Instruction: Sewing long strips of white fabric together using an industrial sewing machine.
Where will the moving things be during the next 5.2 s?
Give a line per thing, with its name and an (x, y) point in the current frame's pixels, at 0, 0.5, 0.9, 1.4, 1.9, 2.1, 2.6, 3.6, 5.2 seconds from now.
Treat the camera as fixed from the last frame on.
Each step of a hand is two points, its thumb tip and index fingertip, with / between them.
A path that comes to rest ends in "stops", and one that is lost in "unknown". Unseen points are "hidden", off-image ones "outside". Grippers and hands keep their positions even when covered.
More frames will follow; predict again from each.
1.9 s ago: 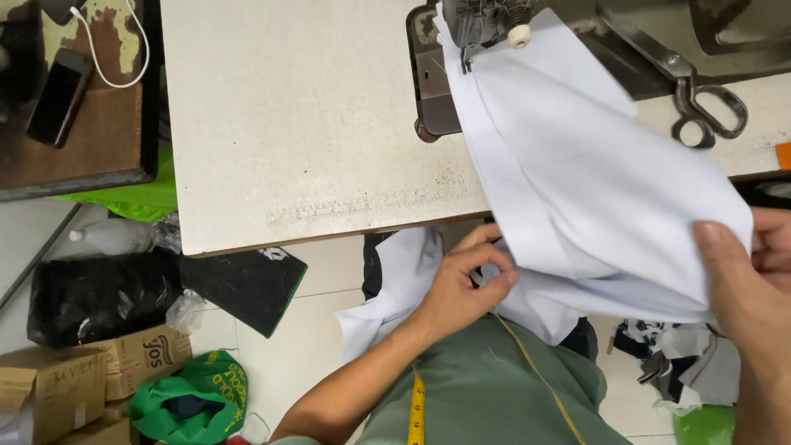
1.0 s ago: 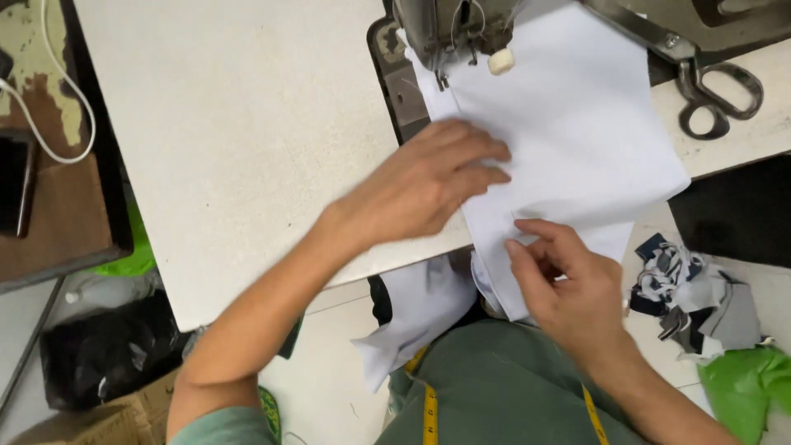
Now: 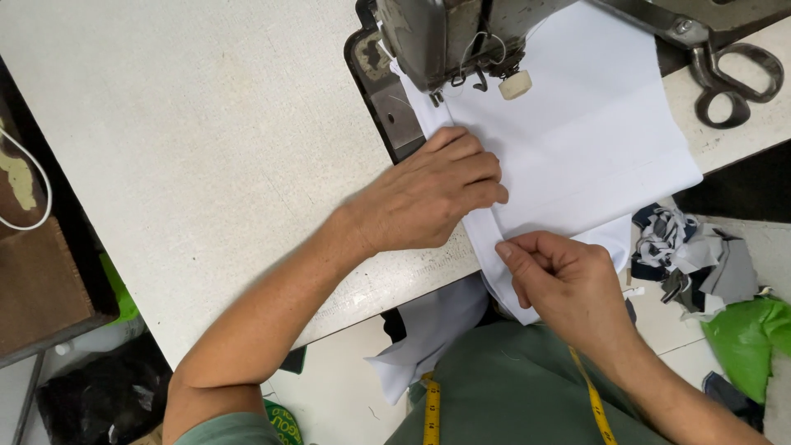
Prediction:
white fabric garment with strip edge: (556, 167) (559, 163) (543, 143) (549, 161) (551, 161) (553, 162) (550, 151) (542, 135) (552, 177)
left hand: (475, 185)/(500, 201) (506, 208)/(518, 153) (559, 317)/(542, 245) (491, 253)/(492, 215) (498, 235)/(485, 186) (498, 236)/(487, 187) (496, 250)/(503, 212) (478, 203)/(460, 158) (439, 148)/(410, 90)
right hand: (504, 251)/(499, 265) (508, 252)/(539, 281) (550, 211)/(524, 197) (519, 282)/(500, 249) (530, 258)/(525, 258) (541, 260)/(530, 266) (552, 255)/(528, 234) (523, 264)/(493, 232) (506, 184)/(468, 141)

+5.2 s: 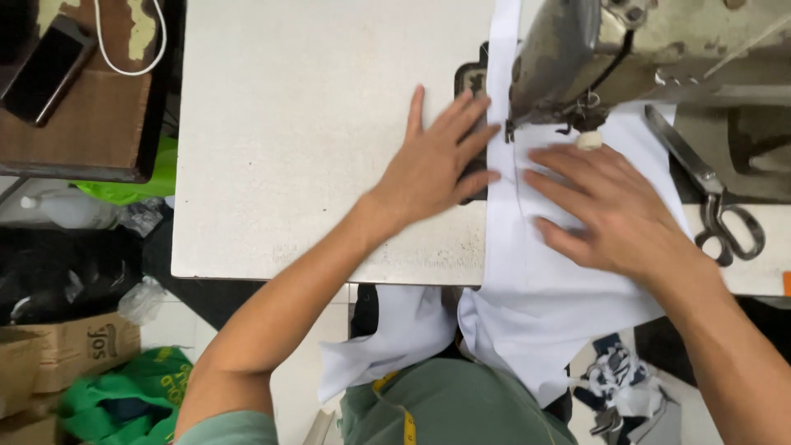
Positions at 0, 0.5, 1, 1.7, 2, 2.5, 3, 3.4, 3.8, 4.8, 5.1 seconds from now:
white fabric garment with strip edge: (569, 241) (571, 203) (579, 218) (591, 223) (597, 241) (590, 241) (589, 243) (598, 239) (598, 241) (602, 236) (606, 212)
left hand: (499, 174)/(497, 124) (490, 91)/(513, 65) (507, 98)/(525, 70) (489, 144)/(486, 158) (526, 232)/(544, 225) (519, 234)/(539, 227) (511, 236)/(536, 225) (519, 220)/(522, 225) (518, 215)/(517, 231) (515, 250)/(550, 210) (518, 349)/(532, 300)

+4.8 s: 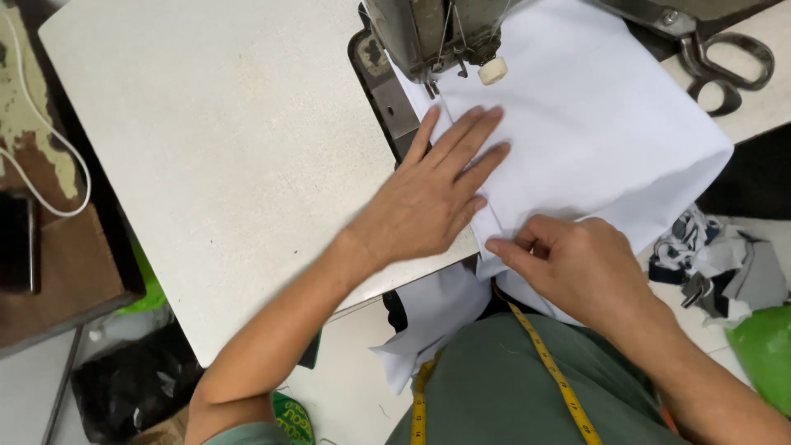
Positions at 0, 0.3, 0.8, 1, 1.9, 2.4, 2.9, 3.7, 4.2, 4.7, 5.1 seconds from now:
white fabric garment with strip edge: (575, 148) (563, 124) (569, 151) (561, 156) (571, 150) (568, 148) (563, 150) (559, 166) (554, 154) (564, 156) (555, 143)
left hand: (489, 206)/(505, 148) (535, 306)/(530, 248) (506, 283)/(477, 249) (532, 286)/(533, 278) (540, 310)/(540, 309) (536, 308)/(537, 311) (531, 305)/(520, 318) (535, 308)/(528, 324) (537, 278)/(527, 266) (539, 282)/(538, 297) (483, 290)/(474, 288)
right hand: (497, 246)/(526, 260) (531, 204)/(520, 182) (575, 248)/(579, 234) (595, 217)/(593, 165) (517, 258)/(520, 271) (521, 252)/(514, 273) (485, 187)/(481, 169) (486, 240)/(447, 170) (542, 279)/(489, 241) (549, 267)/(496, 237) (546, 269)/(497, 241)

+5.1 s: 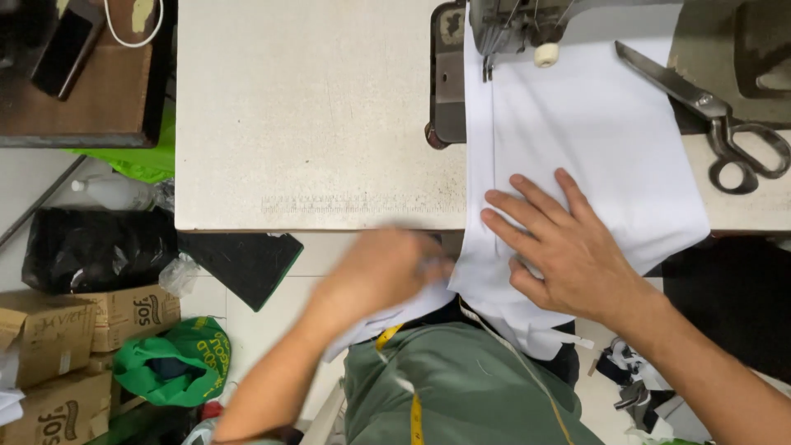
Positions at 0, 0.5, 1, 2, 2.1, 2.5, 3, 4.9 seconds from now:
white fabric garment with strip edge: (569, 155) (573, 148) (569, 148) (567, 142) (565, 141) (562, 136) (564, 135) (514, 155)
left hand: (454, 257)/(446, 259) (483, 1)/outside (479, 9)/outside (450, 30)/(469, 31) (451, 34)/(472, 28) (455, 7)/(459, 5) unknown
right hand: (514, 263)/(485, 219) (514, 267)/(484, 220) (505, 270)/(480, 213) (500, 265)/(480, 210) (500, 263)/(480, 206) (497, 247)/(480, 192) (499, 227)/(483, 175) unknown

